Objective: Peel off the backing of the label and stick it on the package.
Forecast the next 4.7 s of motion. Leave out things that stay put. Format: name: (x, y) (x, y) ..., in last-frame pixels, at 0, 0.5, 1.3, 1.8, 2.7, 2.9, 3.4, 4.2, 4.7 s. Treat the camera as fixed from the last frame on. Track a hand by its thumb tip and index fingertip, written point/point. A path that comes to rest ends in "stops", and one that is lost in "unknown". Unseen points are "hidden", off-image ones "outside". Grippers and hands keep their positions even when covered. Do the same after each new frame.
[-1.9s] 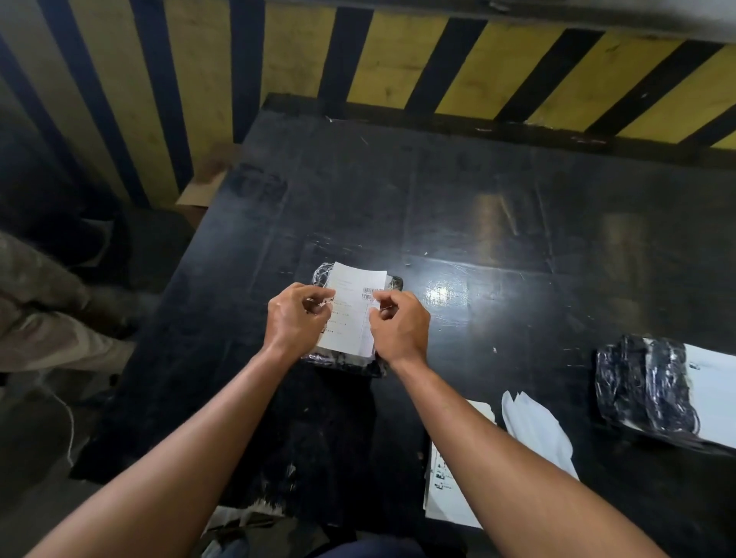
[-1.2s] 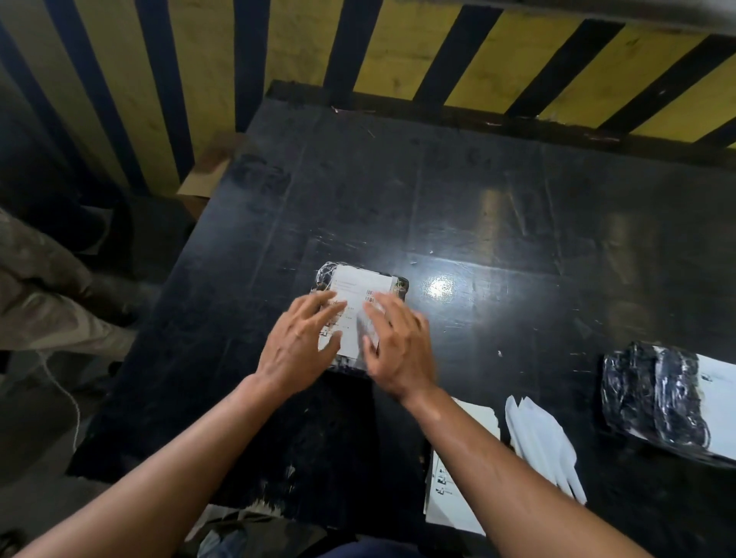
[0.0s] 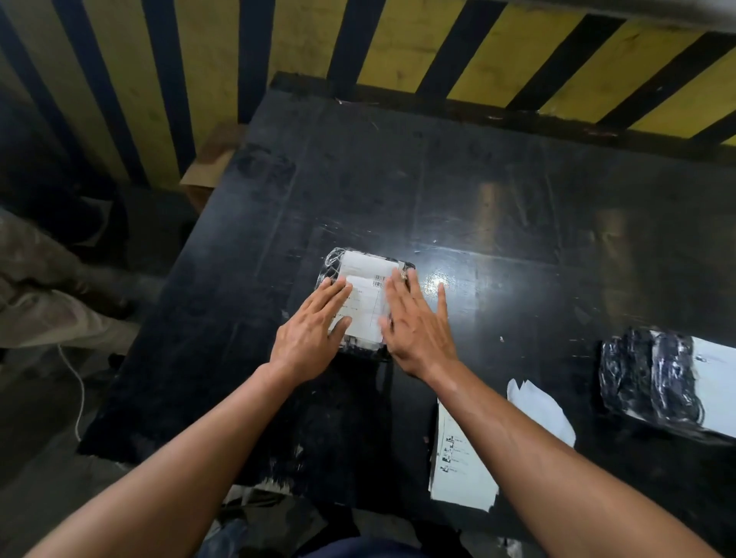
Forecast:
white shipping label: (366, 299) (366, 298) (363, 295) (364, 295) (369, 294) (369, 294) (369, 294) (366, 292) (473, 287)
black plastic-wrapped package: (365, 301) (365, 301) (365, 301) (365, 301) (365, 301) (365, 301) (365, 301) (364, 297) (450, 289)
left hand: (350, 313)/(350, 278) (348, 313)/(348, 279) (350, 369)/(356, 317) (355, 358)/(362, 305) (340, 316)/(352, 271) (363, 312)/(371, 270) (379, 291)/(383, 255) (348, 309)/(326, 264) (428, 315)/(417, 257)
right hand: (382, 312)/(391, 275) (364, 348)/(375, 304) (365, 369)/(373, 311) (365, 371)/(375, 310) (369, 372)/(377, 307) (367, 375)/(376, 307) (367, 375)/(377, 306) (376, 326)/(395, 286) (470, 322)/(484, 281)

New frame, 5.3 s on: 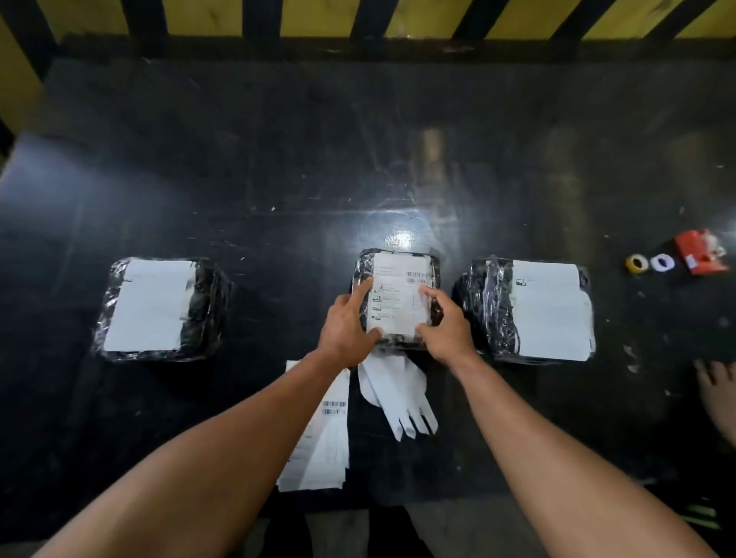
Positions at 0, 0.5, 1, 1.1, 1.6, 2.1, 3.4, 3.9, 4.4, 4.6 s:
white shipping label: (399, 295) (371, 338) stops
black plastic-wrapped package: (398, 298) (375, 323) stops
white shipping label: (317, 426) (317, 426) (316, 426) (317, 426) (336, 426) (335, 431) (226, 414) (230, 414) (231, 417) (234, 421)
left hand: (378, 330)/(367, 276) (303, 391)/(295, 349) (285, 462)/(291, 419) (284, 463)/(292, 419) (286, 462)/(289, 410) (289, 437)/(271, 383) (204, 408)/(205, 382) (209, 408)/(210, 388) (216, 402)/(220, 385) (228, 406)/(226, 378)
right hand: (422, 335)/(418, 290) (383, 403)/(378, 374) (333, 442)/(335, 423) (334, 437)/(336, 424) (358, 427)/(355, 415) (362, 427)/(362, 413) (300, 373)/(291, 356) (298, 378)/(292, 355) (281, 404)/(289, 360) (269, 413)/(282, 378)

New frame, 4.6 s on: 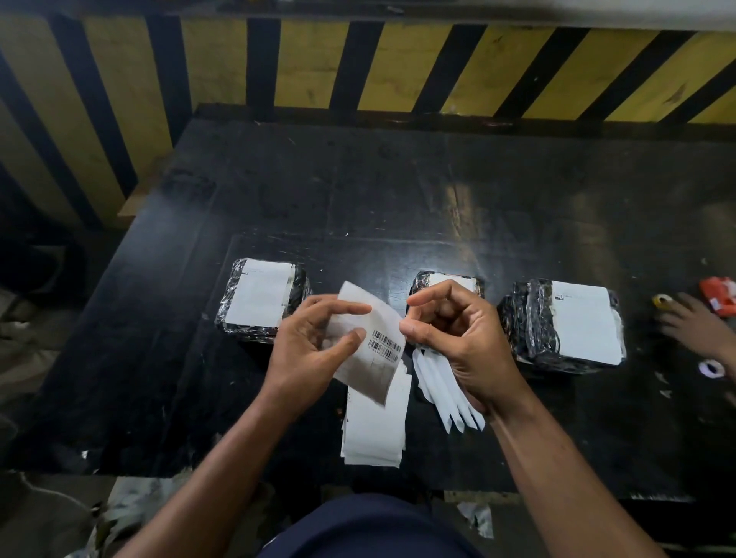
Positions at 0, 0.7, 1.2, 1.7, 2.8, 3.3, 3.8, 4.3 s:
white shipping label: (367, 342) (395, 347) (376, 323) (357, 325) (368, 396) (377, 397) (355, 366) (329, 350)
white label backing sheet: hidden (421, 367) (403, 352) (407, 331) (442, 383) (452, 385) stops
left hand: (365, 330)/(367, 310) (374, 335)/(367, 312) (355, 320)/(362, 305) (337, 329)/(328, 303) (351, 386)/(346, 352) (365, 381)/(361, 347) (333, 355)/(315, 337) (304, 355)/(289, 330)
right hand: (402, 326)/(410, 306) (400, 327)/(413, 323) (389, 317)/(394, 302) (425, 331)/(435, 308) (452, 395)/(443, 384) (395, 397)/(395, 374) (374, 366)/(376, 340) (352, 342)/(352, 337)

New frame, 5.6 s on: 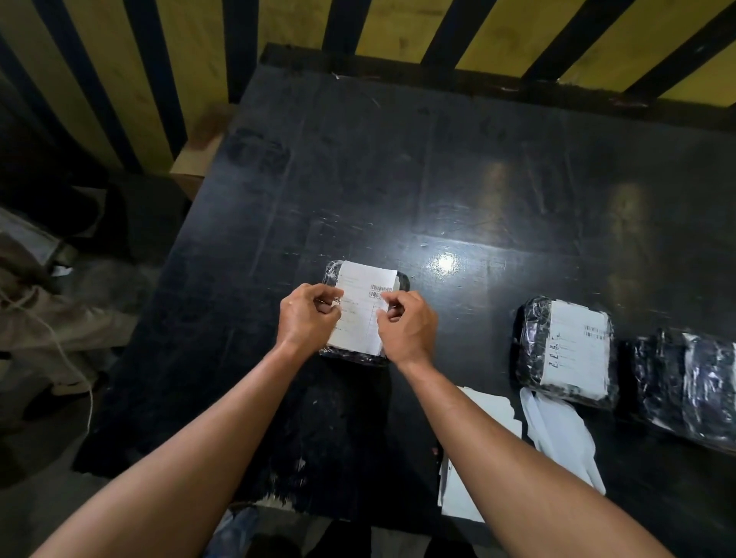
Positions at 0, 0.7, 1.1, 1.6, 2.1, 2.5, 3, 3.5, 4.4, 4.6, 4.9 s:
left hand: (334, 308)/(340, 296) (348, 338)/(346, 302) (348, 335)/(345, 298) (349, 336)/(346, 296) (345, 337)/(345, 297) (342, 337)/(345, 298) (349, 366)/(354, 318) (326, 392)/(340, 335) (340, 360)/(353, 311) (325, 352)/(335, 303) (347, 337)/(354, 292)
right hand: (382, 313)/(383, 298) (366, 330)/(366, 292) (370, 311)/(387, 269) (378, 327)/(380, 290) (362, 353)/(364, 311) (351, 385)/(356, 332) (367, 390)/(369, 331) (371, 390)/(368, 330) stops

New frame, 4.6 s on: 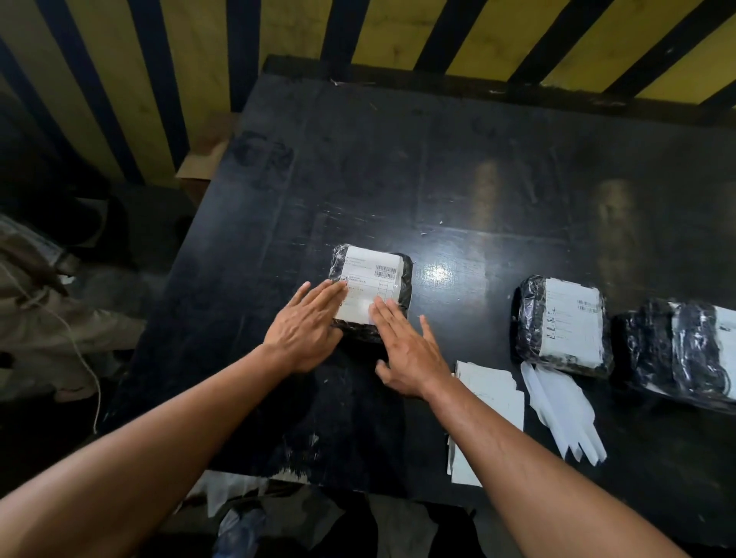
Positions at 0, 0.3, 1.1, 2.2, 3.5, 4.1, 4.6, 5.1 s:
white shipping label: (369, 285) (369, 285) (369, 285) (383, 273) (472, 279) (622, 307) (635, 319) (635, 319)
black plastic-wrapped package: (369, 290) (369, 290) (368, 290) (380, 280) (466, 282) (605, 311) (611, 320) (611, 320)
left hand: (337, 324)/(343, 282) (357, 310)/(361, 272) (348, 281)/(346, 245) (375, 288)/(342, 249) (447, 307)/(417, 255) (568, 341)/(543, 284) (489, 389)/(480, 349) (469, 451)/(468, 416)
right hand: (383, 360)/(376, 302) (384, 364)/(375, 301) (382, 332)/(384, 292) (388, 297)/(406, 266) (467, 309)/(489, 268) (596, 342)/(613, 301) (576, 405)/(574, 360) (510, 443)/(508, 417)

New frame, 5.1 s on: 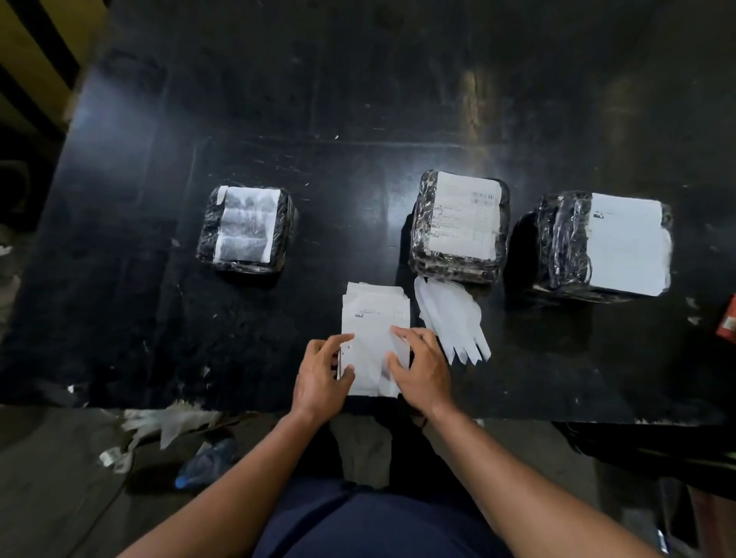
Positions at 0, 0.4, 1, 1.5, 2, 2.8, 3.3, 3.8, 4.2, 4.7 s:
white shipping label: (375, 343) (381, 340) (414, 335) (388, 324) (367, 285) (367, 278) (379, 247) (419, 278) (406, 291) (383, 258)
left hand: (351, 366)/(351, 334) (348, 358)/(351, 322) (350, 355)/(348, 317) (378, 310)/(376, 271) (356, 277)/(364, 239) (352, 273)/(369, 241) (377, 271)/(372, 229) (406, 281)/(388, 242) (365, 270)/(368, 240) (335, 265)/(342, 245)
right hand: (389, 354)/(392, 330) (396, 341)/(399, 328) (435, 336)/(434, 324) (417, 324)/(418, 311) (435, 250)/(434, 244) (441, 242)/(446, 222) (420, 256)/(437, 237) (400, 267)/(427, 257) (417, 263)/(419, 249) (415, 274)/(433, 241)

